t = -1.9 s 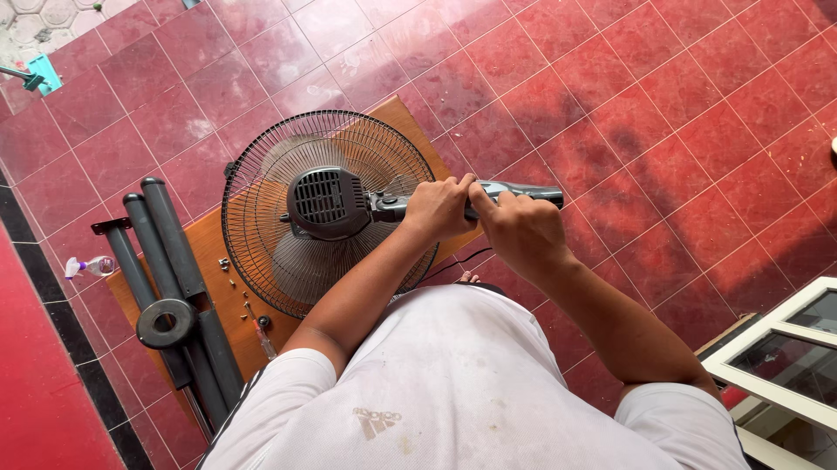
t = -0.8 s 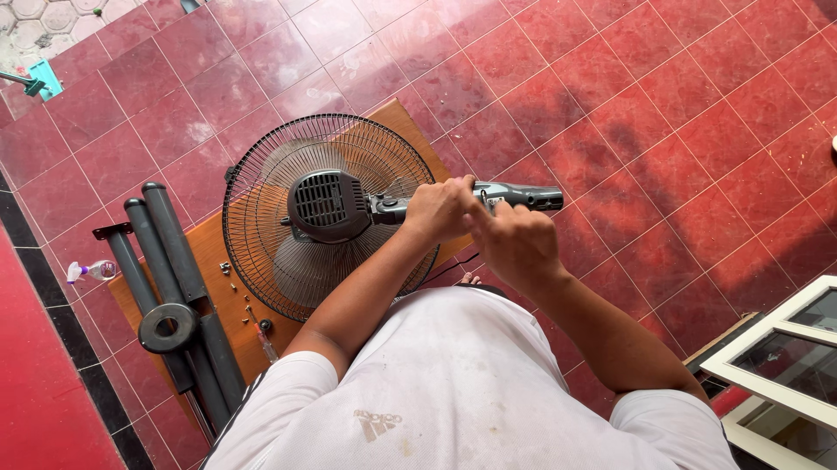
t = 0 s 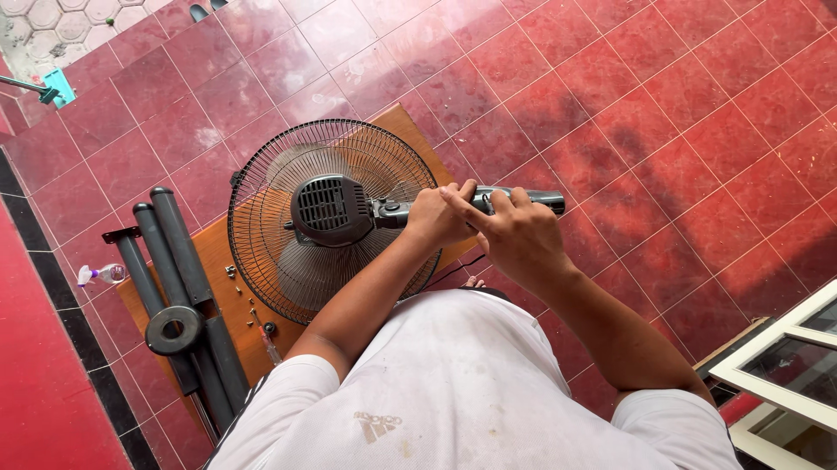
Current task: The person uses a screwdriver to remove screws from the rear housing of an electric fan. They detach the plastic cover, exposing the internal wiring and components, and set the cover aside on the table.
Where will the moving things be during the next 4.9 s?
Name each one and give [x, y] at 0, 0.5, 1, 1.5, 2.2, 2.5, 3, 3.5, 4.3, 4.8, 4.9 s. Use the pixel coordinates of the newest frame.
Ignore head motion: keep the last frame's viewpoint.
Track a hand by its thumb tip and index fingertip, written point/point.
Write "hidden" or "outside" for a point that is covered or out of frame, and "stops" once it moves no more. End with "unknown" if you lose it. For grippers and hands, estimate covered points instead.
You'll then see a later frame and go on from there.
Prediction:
right hand: [483, 225]/[449, 192] [487, 212]/[463, 180] [483, 217]/[449, 180] [485, 226]/[457, 182] [481, 229]/[450, 194] [485, 217]/[456, 179] [491, 218]/[453, 190] [489, 228]/[452, 194] [489, 218]/[467, 180] [494, 224]/[501, 176] [497, 217]/[499, 171]

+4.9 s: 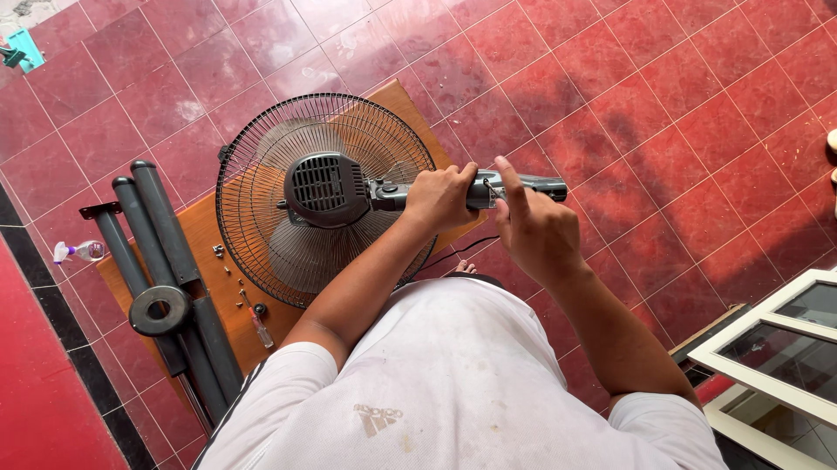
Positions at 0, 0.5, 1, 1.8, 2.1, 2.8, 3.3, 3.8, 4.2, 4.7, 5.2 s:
black electric fan: [333, 193] [334, 194] [335, 191] [337, 190] [316, 204] stops
black-handled screwdriver: [497, 198] [504, 202] [512, 211] [517, 233] [499, 248] [366, 303] [329, 320] [336, 316] [341, 306] [374, 283] [485, 280]
small metal screw: hidden hidden hidden hidden [456, 213] [309, 305] hidden hidden hidden hidden hidden
left hand: [481, 213]/[467, 177] [485, 214]/[472, 175] [486, 216]/[472, 177] [485, 206]/[491, 175] [451, 214]/[460, 204] [313, 309]/[301, 301] [301, 319]/[302, 316] [303, 306]/[305, 298] [296, 309]/[292, 299] [318, 300]/[308, 306] [443, 255]/[441, 220]
right hand: [496, 202]/[501, 154] [502, 209]/[506, 168] [512, 220]/[514, 194] [516, 238]/[519, 226] [499, 251]/[501, 242] [364, 300]/[365, 298] [323, 318]/[327, 315] [330, 314]/[334, 311] [336, 306]/[340, 302] [373, 285]/[373, 276] [486, 283]/[490, 274]

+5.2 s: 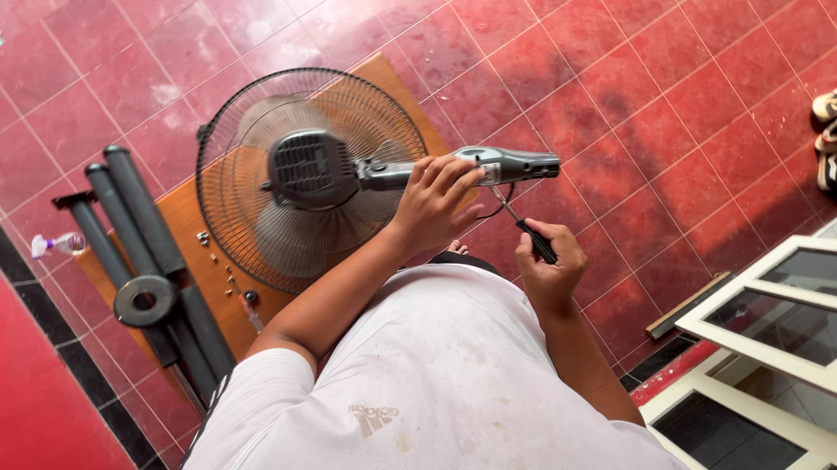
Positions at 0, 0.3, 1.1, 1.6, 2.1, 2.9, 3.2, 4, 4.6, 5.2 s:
black electric fan: [322, 172] [296, 187] [293, 189] [298, 187] [295, 184] [295, 181] [296, 181] [297, 177] stops
black-handled screwdriver: [526, 228] [546, 218] [518, 185] [520, 195] [522, 192] [510, 184] [517, 184] [524, 198] [525, 195] [528, 192]
left hand: [483, 207]/[481, 170] [491, 192]/[495, 145] [481, 193]/[485, 162] [484, 192]/[485, 167] [488, 195]/[487, 169] stops
right hand: [526, 231]/[531, 222] [542, 220]/[547, 208] [519, 206]/[521, 200] [518, 201]/[522, 190] [511, 196]/[534, 195] [499, 202]/[517, 201] [516, 196]/[523, 182] [517, 204]/[527, 194] [516, 194]/[532, 196] [524, 193]/[530, 187]

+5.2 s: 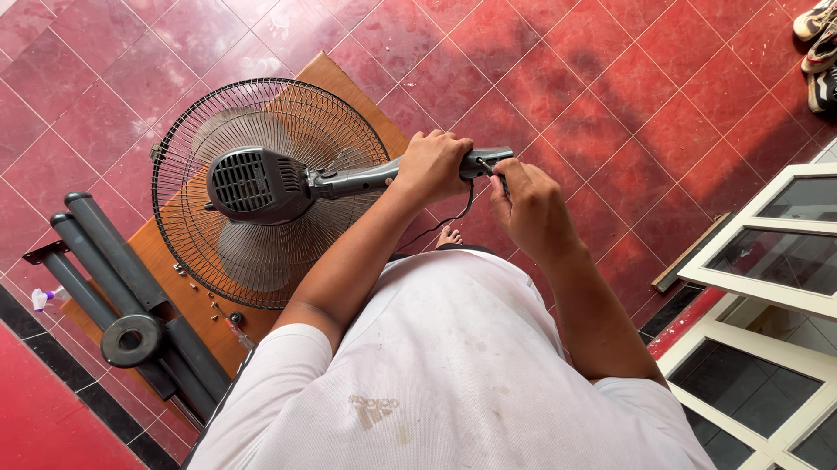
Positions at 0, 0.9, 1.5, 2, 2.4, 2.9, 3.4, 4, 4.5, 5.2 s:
right hand: [493, 178]/[498, 171] [484, 181]/[504, 178] [486, 185]/[485, 165] [494, 195]/[462, 176] [507, 198]/[513, 194] [501, 183]/[496, 163] [501, 194]/[504, 185] [488, 195]/[495, 191] [489, 200]/[508, 202] [493, 193]/[506, 190]

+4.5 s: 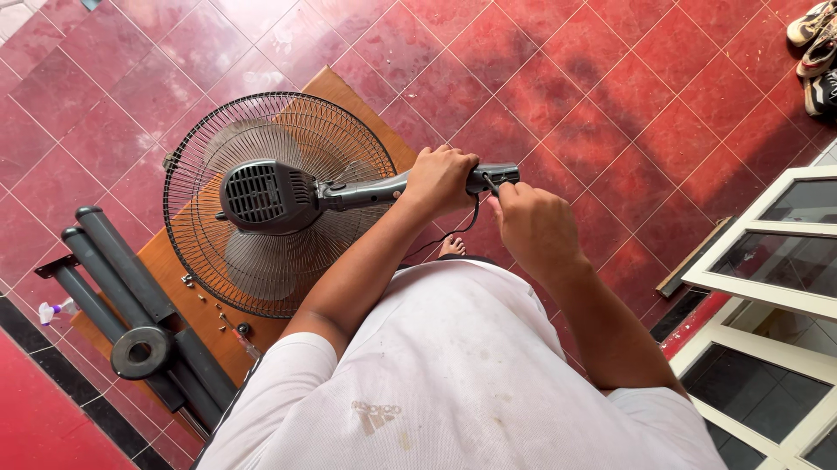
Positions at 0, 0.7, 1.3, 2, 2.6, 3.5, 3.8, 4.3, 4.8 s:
black-handled screwdriver: [493, 188] [497, 195] [493, 181] [494, 185] [489, 205] hidden hidden hidden hidden
right hand: [488, 206]/[507, 207] [492, 199]/[505, 195] [500, 199]/[512, 202] [493, 209]/[500, 210] [475, 204]/[486, 191] [478, 199]/[484, 185] [484, 208]/[476, 180] [486, 192]/[477, 154] [488, 198]/[487, 182]

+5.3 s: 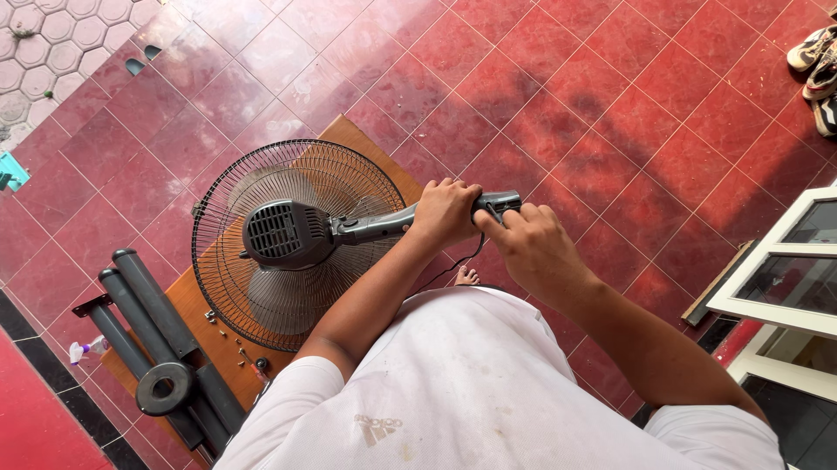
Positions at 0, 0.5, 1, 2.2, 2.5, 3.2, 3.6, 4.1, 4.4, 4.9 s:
right hand: [501, 232]/[483, 215] [501, 231]/[469, 219] [493, 222]/[476, 202] [484, 237]/[468, 208] [506, 223]/[455, 217] [493, 217]/[459, 191] [504, 218]/[468, 186] [500, 221]/[464, 193] [490, 224]/[480, 184] [508, 213]/[472, 189]

